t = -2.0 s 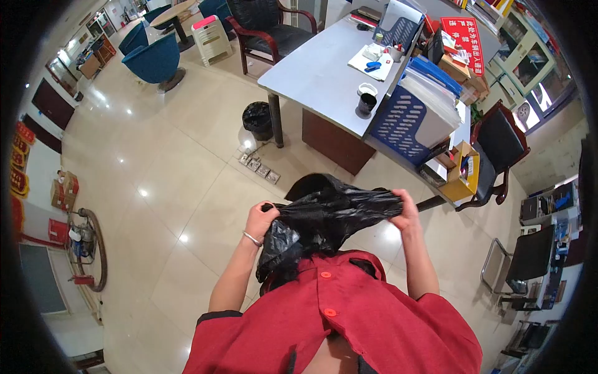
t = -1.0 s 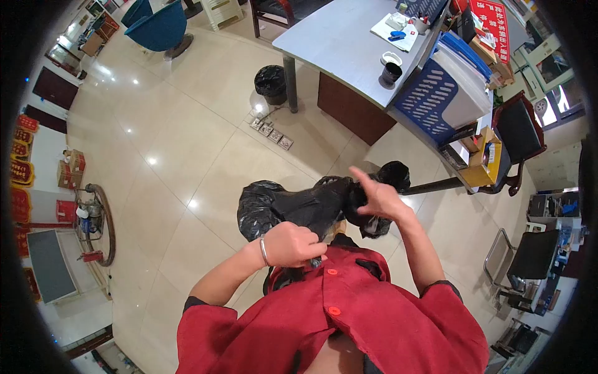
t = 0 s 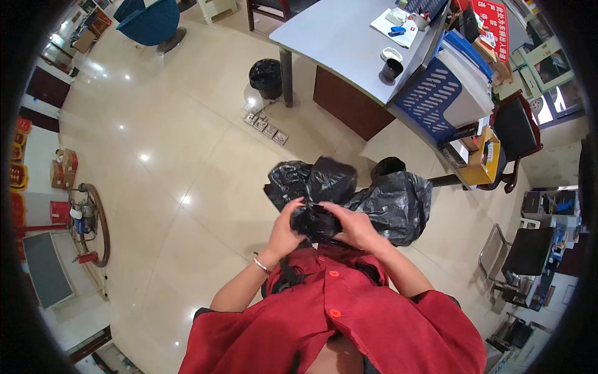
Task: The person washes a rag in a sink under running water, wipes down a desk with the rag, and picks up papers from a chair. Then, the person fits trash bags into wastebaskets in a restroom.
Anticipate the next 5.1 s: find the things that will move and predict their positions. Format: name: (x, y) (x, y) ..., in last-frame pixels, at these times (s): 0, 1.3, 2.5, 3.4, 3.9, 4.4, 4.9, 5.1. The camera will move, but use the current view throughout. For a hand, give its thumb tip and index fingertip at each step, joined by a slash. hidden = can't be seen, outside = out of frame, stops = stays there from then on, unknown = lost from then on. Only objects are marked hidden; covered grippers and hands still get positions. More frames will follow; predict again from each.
empty black trash bag: (394, 206) (358, 209) (279, 226) (301, 181) (300, 180) (294, 176) (296, 181) (298, 181)
left hand: (309, 232)/(304, 204) (343, 246)/(348, 240) (262, 227)/(260, 227) (310, 190)/(310, 191) (307, 190)/(304, 189) (309, 194)/(306, 192) (308, 193)/(304, 190) (311, 192)/(309, 187)
right hand: (338, 230)/(330, 207) (370, 213)/(368, 209) (347, 220)/(349, 217) (347, 214)/(346, 214) (341, 212)/(341, 212) (339, 209)/(340, 211) (334, 200)/(335, 201) (339, 202)/(342, 202)

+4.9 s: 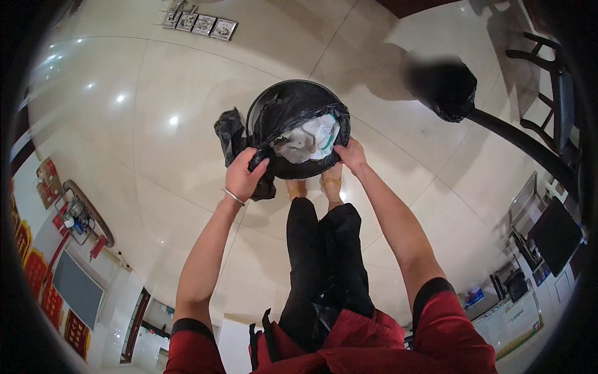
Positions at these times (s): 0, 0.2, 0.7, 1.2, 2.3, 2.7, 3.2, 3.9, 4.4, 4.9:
empty black trash bag: (234, 138) (236, 139) (231, 140) (240, 186) (352, 190) (347, 181) (355, 193) (333, 165) (324, 168) (320, 167)
black trash bag filled with paper waste: (303, 136) (306, 134) (297, 135) (337, 163) (422, 210) (411, 203) (410, 190) (404, 164) (417, 134) (400, 108)
left hand: (267, 161)/(257, 155) (273, 161)/(267, 149) (287, 179)/(296, 169) (352, 261)/(368, 239) (411, 260)/(413, 247) (398, 248)/(403, 237) (413, 248)/(419, 242) (373, 202)/(374, 186) (341, 205)/(343, 196) (334, 206)/(335, 197)
right hand: (336, 145)/(339, 144) (346, 154)/(352, 152) (315, 167)/(332, 155) (378, 244)/(367, 227) (432, 255)/(434, 245) (421, 256)/(428, 239) (429, 233)/(423, 225) (431, 196)/(426, 190) (460, 147)/(454, 142) (449, 129)/(446, 123)

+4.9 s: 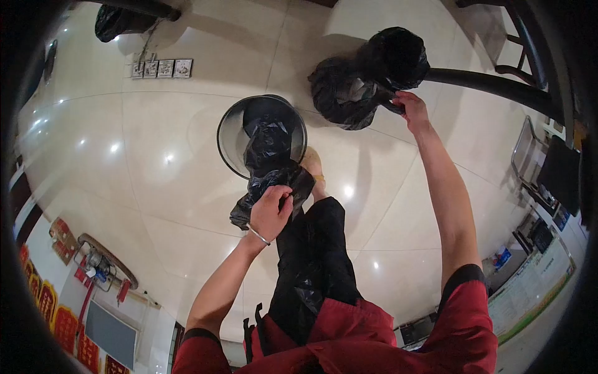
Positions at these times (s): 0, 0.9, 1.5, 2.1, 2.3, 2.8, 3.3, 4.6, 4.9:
empty black trash bag: (269, 168) (248, 160) (252, 181) (242, 187) (246, 172) (274, 172) (282, 165) (249, 133) (237, 139)
black trash bag filled with paper waste: (346, 93) (340, 82) stops
left hand: (290, 198)/(289, 191) (266, 202)/(256, 187) (226, 199)/(223, 184) (200, 208)/(200, 198) (199, 209)/(200, 200) (228, 206)/(227, 202) (233, 196)/(229, 193) (217, 168)/(223, 168) (225, 180)/(218, 174)
right hand: (401, 97)/(397, 93) (392, 88)/(398, 83) (271, 207)/(271, 188) (269, 185)/(280, 168) (312, 153)/(312, 147) (337, 171)/(345, 144) (334, 165)/(336, 133) (303, 92)/(298, 95) (272, 124)/(267, 121)

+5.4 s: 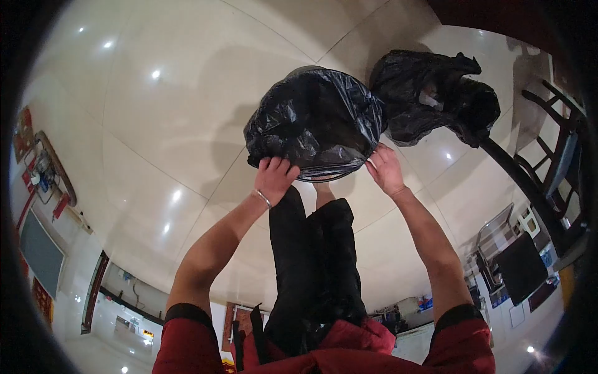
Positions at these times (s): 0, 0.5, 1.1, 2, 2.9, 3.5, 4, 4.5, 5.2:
empty black trash bag: (314, 123) (316, 121) (318, 122) (319, 121) (305, 188) (291, 189) (289, 192) (295, 197) (290, 194)
black mesh wastebasket: (314, 124) (314, 124) (314, 124) (314, 124) (313, 172) (299, 173) (298, 178) (303, 184) (299, 181)
left hand: (293, 180)/(295, 171) (267, 176)/(275, 166) (254, 120)/(258, 118) (248, 126)/(242, 119) (250, 202)/(254, 185) (242, 210)/(243, 193) (242, 213)/(246, 195) (247, 218)/(253, 203) (247, 220)/(252, 202)
right hand: (369, 163)/(370, 156) (355, 154)/(351, 144) (324, 138)/(318, 132) (398, 125)/(394, 108) (402, 175)/(403, 147) (377, 170)/(379, 164) (388, 172)/(380, 161) (385, 156)/(386, 153) (377, 170)/(378, 159)

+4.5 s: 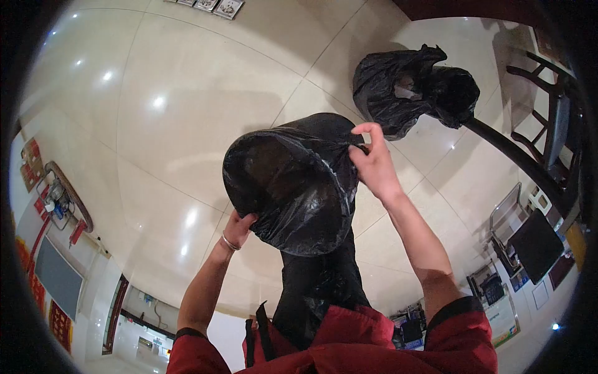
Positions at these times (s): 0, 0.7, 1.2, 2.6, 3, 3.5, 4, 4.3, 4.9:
empty black trash bag: (291, 192) (285, 188) (283, 184) (282, 187) (282, 184) (279, 174) (287, 186) (290, 190) (258, 177)
black mesh wastebasket: (294, 180) (291, 178) (288, 176) (288, 176) (288, 173) (284, 158) (292, 172) (293, 175) (260, 171)
left hand: (255, 216)/(259, 203) (254, 218)/(258, 203) (253, 219)/(257, 205) (252, 217)/(255, 202) (251, 216)/(253, 204) (244, 206)/(245, 193) (246, 208)/(248, 195) (243, 209)/(246, 198) (227, 210)/(226, 200)
right hand: (355, 146)/(356, 144) (346, 157)/(343, 148) (352, 154)/(338, 140) (348, 147)/(340, 144) (347, 143)/(345, 138) (344, 141)/(344, 130) (360, 169)/(353, 165) (382, 152)/(382, 143) (423, 60)/(419, 49)

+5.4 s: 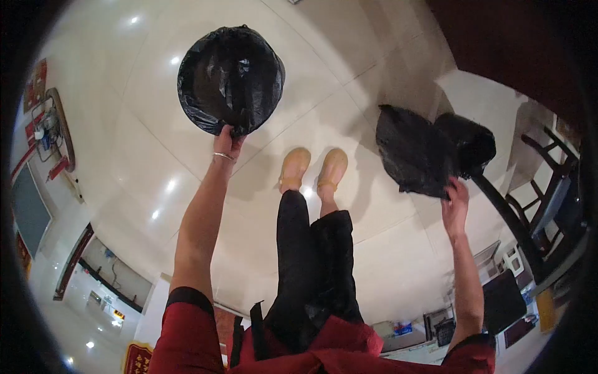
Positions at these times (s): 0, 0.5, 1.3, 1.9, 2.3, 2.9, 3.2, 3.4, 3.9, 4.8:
bunch of spare black trash bags: hidden hidden (151, 333) (138, 366) (129, 349) (126, 332) (114, 316) (115, 306) (117, 304) (93, 288)
black trash bag filled with paper waste: (415, 151) (421, 167) outside (81, 333) (72, 299) (76, 277) (79, 279) (81, 273) stops
left hand: (230, 126)/(231, 121) (330, 325)/(334, 296) (154, 336)/(150, 331) (143, 369)/(136, 364) (136, 356)/(131, 349) (131, 337)/(131, 334) (115, 318)/(115, 316) (116, 308)/(115, 306) (117, 304)/(119, 304) (93, 289)/(93, 286)
right hand: (445, 199)/(446, 188) (455, 241)/(458, 231) outside unknown

